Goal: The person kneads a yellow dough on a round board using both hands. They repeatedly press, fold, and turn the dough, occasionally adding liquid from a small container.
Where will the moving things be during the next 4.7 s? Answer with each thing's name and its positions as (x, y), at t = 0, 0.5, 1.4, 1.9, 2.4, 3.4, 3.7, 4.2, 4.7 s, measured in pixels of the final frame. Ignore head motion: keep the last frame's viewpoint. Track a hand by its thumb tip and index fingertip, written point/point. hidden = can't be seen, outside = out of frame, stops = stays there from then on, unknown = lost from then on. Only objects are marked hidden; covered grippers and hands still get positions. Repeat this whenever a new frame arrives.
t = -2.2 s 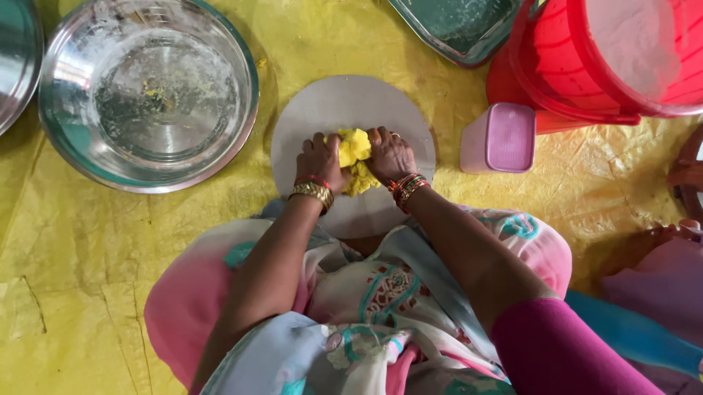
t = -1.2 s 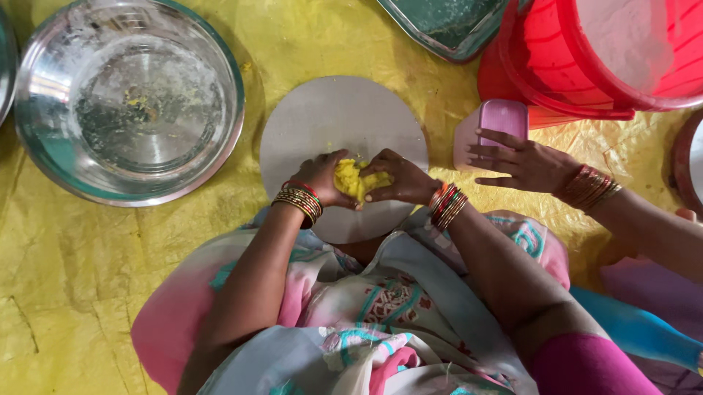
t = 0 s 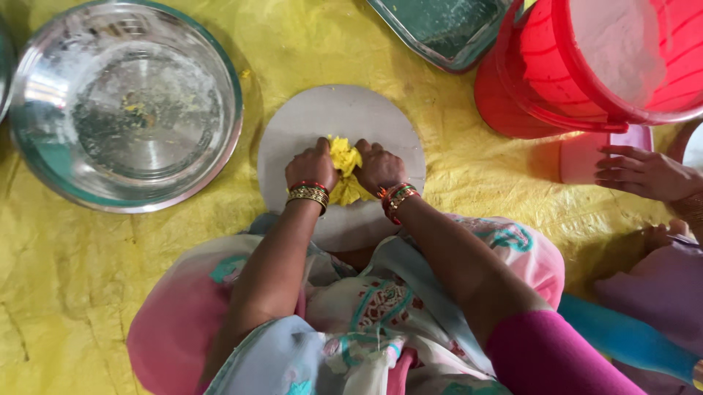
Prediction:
yellow dough: (346, 169) (352, 146) (355, 157) (359, 177) (357, 170) (356, 185) (356, 192) (353, 192) (349, 179)
left hand: (326, 161)/(323, 148) (347, 173)/(325, 139) (351, 193)/(326, 137) (369, 213)/(328, 178) (370, 202)/(328, 175) (375, 178)/(367, 144) (362, 191)/(362, 147) (352, 168)/(350, 139) (344, 186)/(344, 137)
right hand: (353, 169)/(361, 148) (369, 167)/(368, 135) (347, 146)/(374, 99) (336, 157)/(348, 122) (339, 137)/(350, 118) (382, 178)/(380, 161) (361, 188)/(357, 147) (365, 165)/(366, 138) (366, 175)/(359, 132)

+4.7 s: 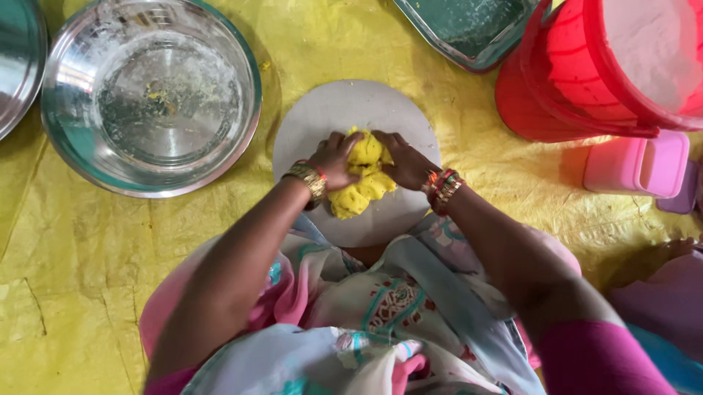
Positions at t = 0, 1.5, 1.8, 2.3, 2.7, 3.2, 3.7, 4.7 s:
yellow dough: (362, 176) (364, 183) (365, 135) (391, 180) (385, 186) (384, 178) (374, 175) (365, 176)
left hand: (357, 183)/(360, 133) (369, 189)/(345, 152) (371, 199)/(363, 140) (382, 212)/(359, 150) (389, 210)/(356, 162) (389, 198)/(356, 161) (379, 186)/(356, 165) (358, 181)/(338, 158)
right hand: (380, 172)/(375, 130) (375, 171)/(384, 154) (398, 154)/(400, 123) (398, 148)/(406, 124) (364, 160)/(378, 141) (367, 133)/(383, 125) (375, 211)/(378, 146) (368, 189)/(377, 144)

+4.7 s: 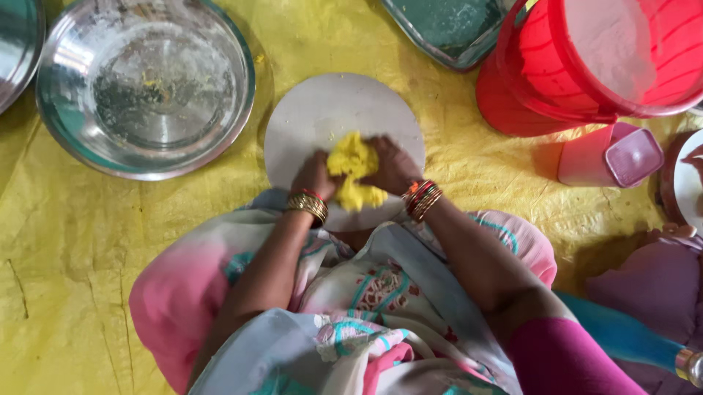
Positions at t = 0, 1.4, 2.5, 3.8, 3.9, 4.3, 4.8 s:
yellow dough: (354, 169) (354, 133) (355, 130) (358, 166) (358, 169) (359, 178) (365, 192)
left hand: (347, 174)/(328, 152) (352, 173)/(340, 118) (359, 175)/(332, 112) (380, 195)/(347, 164) (380, 196)/(349, 160) (368, 157)/(338, 118) (359, 201)/(353, 154)
right hand: (356, 181)/(366, 138) (415, 136)/(424, 135) (368, 146)/(367, 128) (349, 144)/(351, 120) (362, 159)/(355, 128) (384, 184)/(368, 165) (366, 185)/(357, 149)

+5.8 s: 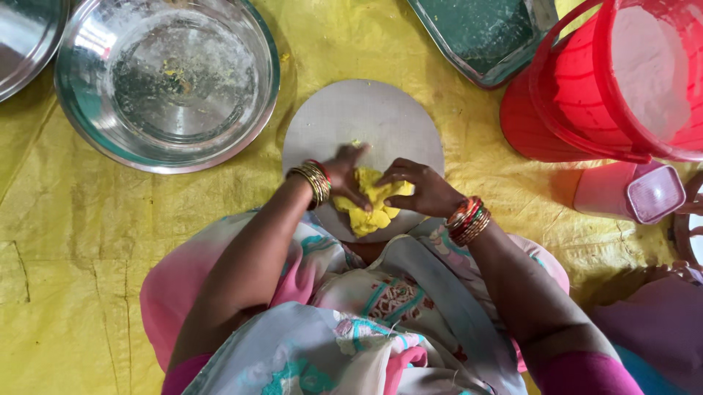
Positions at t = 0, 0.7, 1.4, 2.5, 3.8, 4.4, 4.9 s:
yellow dough: (372, 201) (376, 193) (375, 195) (370, 171) (372, 137) (363, 194) (415, 119)
left hand: (367, 213)/(367, 147) (363, 172)/(370, 152) (366, 235)/(367, 161) (359, 177)/(349, 151) (317, 178)/(295, 121) (314, 156)/(297, 114) (317, 175)/(295, 124)
right hand: (388, 205)/(379, 174) (384, 180)/(386, 157) (387, 220)/(385, 156) (375, 166)/(396, 154) (331, 148)/(341, 97) (339, 188)/(354, 158) (399, 153)/(440, 117)

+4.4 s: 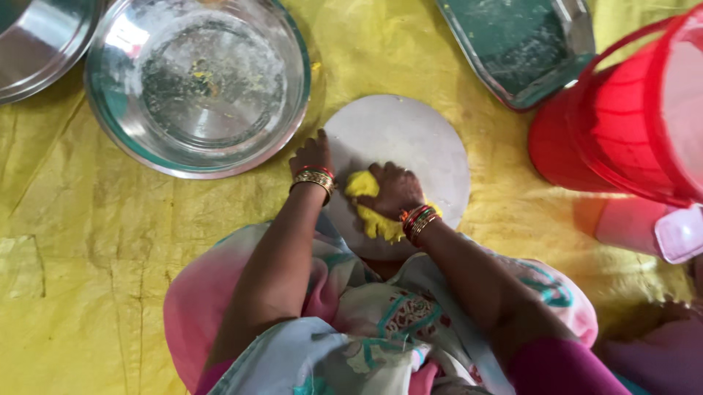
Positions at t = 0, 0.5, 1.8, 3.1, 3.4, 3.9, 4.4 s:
yellow dough: (381, 206) (444, 140) (384, 165) (379, 184) (376, 187) (376, 171) (374, 195)
left hand: (333, 164)/(319, 120) (335, 184)/(317, 131) (395, 202)/(359, 156) (369, 198)/(393, 147) (371, 195)/(382, 150) (372, 165)/(370, 132) (366, 210)/(373, 131)
right hand: (358, 199)/(374, 169) (425, 172)/(471, 140) (377, 122)/(395, 113) (398, 173)/(401, 139) (379, 174)/(381, 134) (386, 136)/(393, 121) (388, 217)/(387, 181)

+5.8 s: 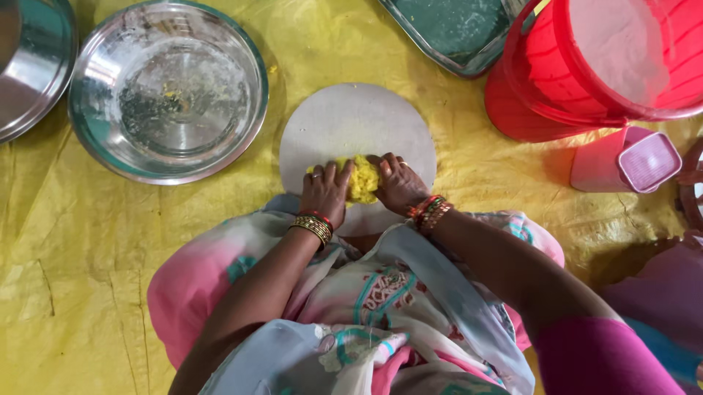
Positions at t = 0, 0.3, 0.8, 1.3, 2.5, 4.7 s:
yellow dough: (357, 179) (371, 155) (361, 151) (365, 150) (364, 117) hidden
left hand: (342, 193)/(349, 156) (343, 171)/(357, 142) (352, 157)/(346, 135) (357, 123)/(350, 119) (360, 161)/(362, 133) unknown
right hand: (374, 190)/(369, 153) (390, 171)/(385, 137) (370, 154)/(371, 130) (368, 118)/(368, 116) (379, 155)/(382, 135) unknown

